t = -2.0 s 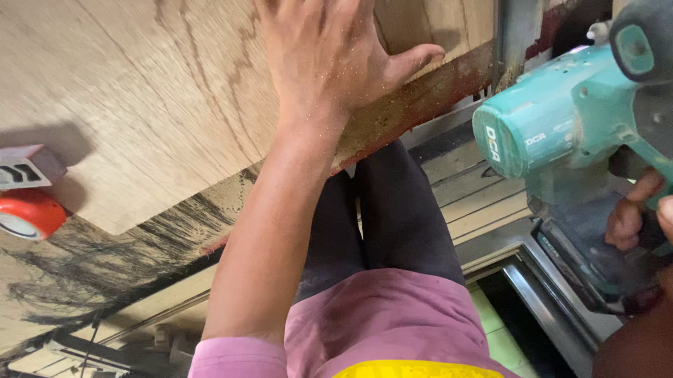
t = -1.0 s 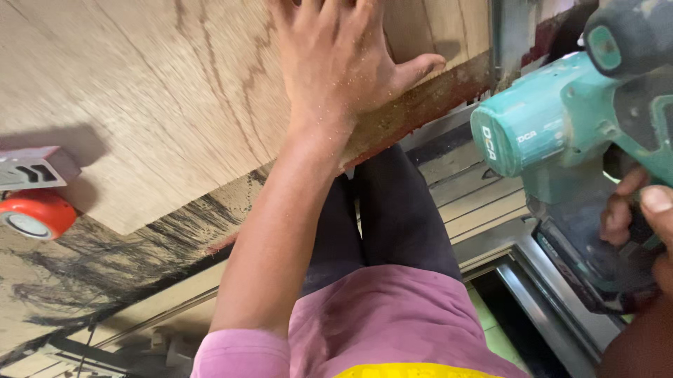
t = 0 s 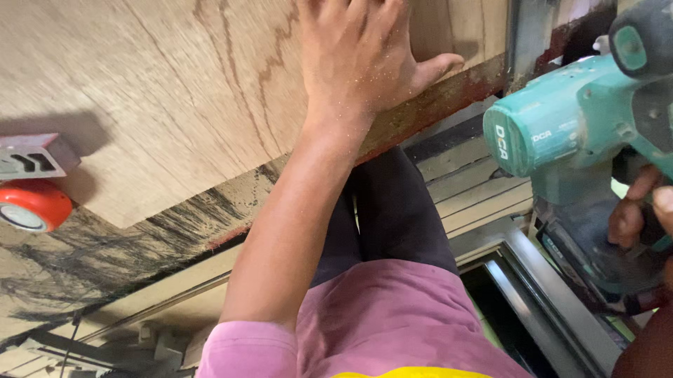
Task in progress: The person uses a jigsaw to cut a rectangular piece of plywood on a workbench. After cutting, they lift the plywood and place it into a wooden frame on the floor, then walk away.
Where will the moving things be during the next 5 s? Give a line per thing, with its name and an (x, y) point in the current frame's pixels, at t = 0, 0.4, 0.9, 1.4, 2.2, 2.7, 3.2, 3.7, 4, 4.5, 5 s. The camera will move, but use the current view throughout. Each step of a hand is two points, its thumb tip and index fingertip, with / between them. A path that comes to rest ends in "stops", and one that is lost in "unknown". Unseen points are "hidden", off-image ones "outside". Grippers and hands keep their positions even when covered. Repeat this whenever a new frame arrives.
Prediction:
teal cordless circular saw: (599, 131) (600, 133) (600, 133) (598, 133) (602, 129) (597, 128) (594, 128) (601, 124) (608, 123) (615, 108) (618, 109)
left hand: (446, 56)/outside (443, 59)/outside (446, 60)/outside (447, 60)/outside (446, 64)/outside (442, 66)/outside (441, 71)/outside (435, 70)/outside (433, 77)/outside (441, 90)/outside (440, 89)/outside
right hand: (643, 194)/(633, 203) (654, 205)/(633, 212) (647, 213)/(625, 223) (634, 208)/(610, 226) (646, 215)/(635, 221) (647, 189)/(628, 209) (640, 191)/(628, 202) (655, 190)/(637, 203) (651, 190)/(630, 203) (629, 179)/(612, 179) (630, 172)/(612, 173)

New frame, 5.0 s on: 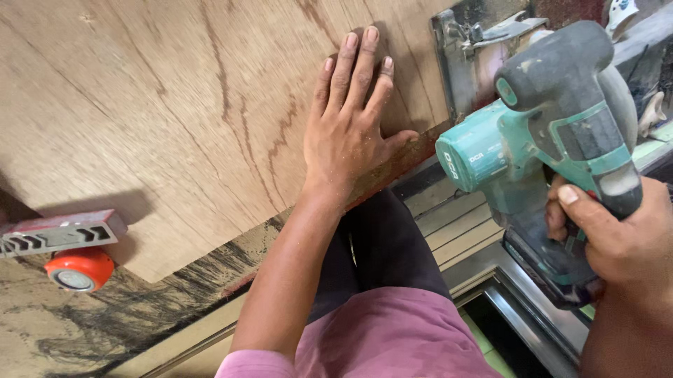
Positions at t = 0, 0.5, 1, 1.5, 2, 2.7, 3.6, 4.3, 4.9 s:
teal cordless circular saw: (549, 145) (549, 143) (543, 146) (540, 139) (536, 131) (539, 125) (544, 114) (547, 109) (553, 107)
right hand: (566, 191)/(555, 192) (569, 190)/(556, 192) (558, 184)/(549, 201) (553, 172)/(546, 182) (553, 164)/(543, 172) (559, 160)/(547, 175) (567, 158)/(556, 172) (575, 153)/(562, 170) (583, 150)/(571, 167)

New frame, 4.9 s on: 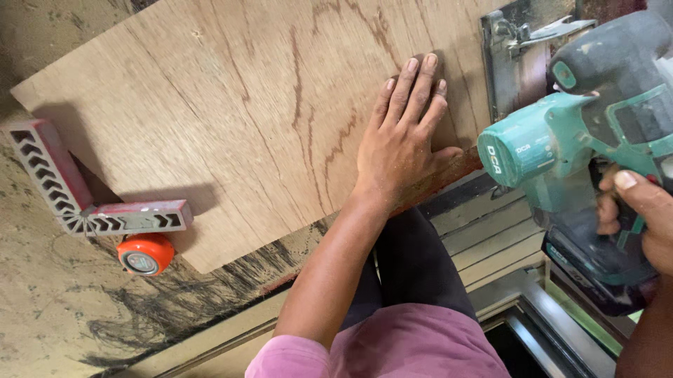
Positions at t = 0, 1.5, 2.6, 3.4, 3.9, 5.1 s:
teal cordless circular saw: (589, 136) (599, 132) (598, 119) (604, 112) (610, 110) (613, 96)
left hand: (461, 154)/(442, 83) (441, 117)/(435, 70) (443, 116)/(425, 60) (446, 116)/(428, 62) (447, 118)/(430, 62) (449, 120)/(432, 66)
right hand: (623, 179)/(610, 195) (632, 175)/(618, 188) (634, 164)/(623, 180) (645, 162)/(634, 177) (650, 157)/(636, 176) (647, 140)/(641, 161)

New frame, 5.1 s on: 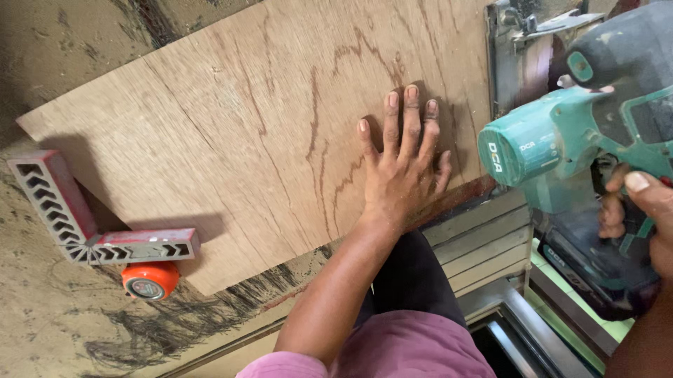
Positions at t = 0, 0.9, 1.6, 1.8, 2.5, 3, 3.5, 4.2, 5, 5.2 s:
teal cordless circular saw: (591, 136) (589, 128) (592, 121) (595, 120) (599, 113) (600, 106) (604, 98) (608, 87) (612, 74) (614, 72)
right hand: (619, 181)/(612, 198) (622, 170)/(608, 184) (630, 165)/(611, 174) (629, 164)/(616, 181) (636, 156)/(621, 171) (636, 146)/(622, 169) (640, 144)/(631, 164) (644, 132)/(636, 157) (652, 120)/(643, 142) (661, 120)/(649, 141)

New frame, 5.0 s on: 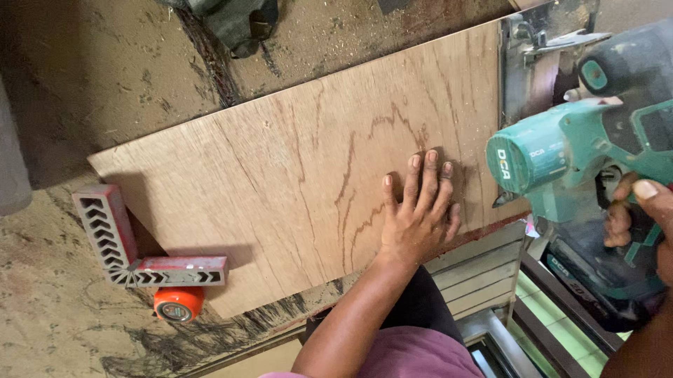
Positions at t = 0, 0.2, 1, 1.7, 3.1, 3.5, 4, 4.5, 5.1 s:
teal cordless circular saw: (595, 144) (596, 141) (602, 129) (605, 114) (599, 55) (639, 118) (570, 280) (564, 253) (629, 209)
left hand: (454, 204)/(445, 164) (454, 205)/(445, 165) (456, 204)/(448, 164) (456, 202)/(447, 164) (452, 202)/(444, 163) (440, 195)/(429, 158) (426, 196)/(415, 155) (456, 193)/(458, 137) (492, 154)/(471, 88)
right hand: (627, 189)/(619, 206) (634, 189)/(624, 205) (642, 171)/(630, 192) (647, 156)/(634, 175) (648, 78)/(626, 107) (630, 194)/(617, 204) (557, 327)/(556, 322) (560, 261)/(558, 268) (628, 223)/(623, 225)

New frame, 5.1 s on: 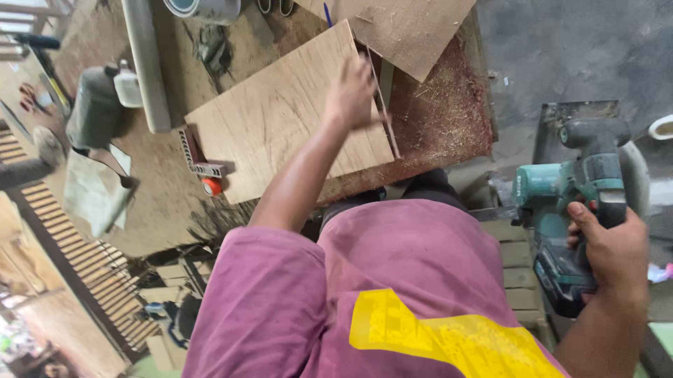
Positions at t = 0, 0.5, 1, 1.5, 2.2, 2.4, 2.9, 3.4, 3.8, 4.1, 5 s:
teal cordless circular saw: (584, 191) (588, 147) (581, 131) (584, 106) (218, 194) (173, 213) (152, 218) (150, 197) (149, 199) (146, 203) (132, 211)
red and silver L-shaped square: (198, 165) (198, 165) (198, 165) (198, 165) (198, 165) (198, 165) (198, 165) (198, 165) (198, 165) (198, 165) (383, 10)
thin plywood offcut strip: (386, 113) (381, 95) (379, 77) (384, 67) hidden hidden hidden hidden hidden hidden hidden
left hand: (391, 122)/(377, 74) (401, 169)/(403, 126) (392, 144)/(389, 119) (398, 153)/(402, 147) (245, 252)/(260, 229) (175, 236)/(196, 217) (151, 233)/(151, 224) (151, 214)/(152, 205) (143, 216)/(149, 215) (133, 214)/(136, 212) (119, 218)/(103, 233)
right hand: (573, 206)/(582, 211) (579, 164)/(588, 171) (584, 148)/(590, 147) (594, 124)/(601, 129) (230, 249)/(226, 216) (174, 260)/(159, 213) (347, 126)/(377, 107) (390, 110)/(424, 104) (343, 106)/(360, 84) (242, 158)/(233, 139) (411, 1)/(417, 0)

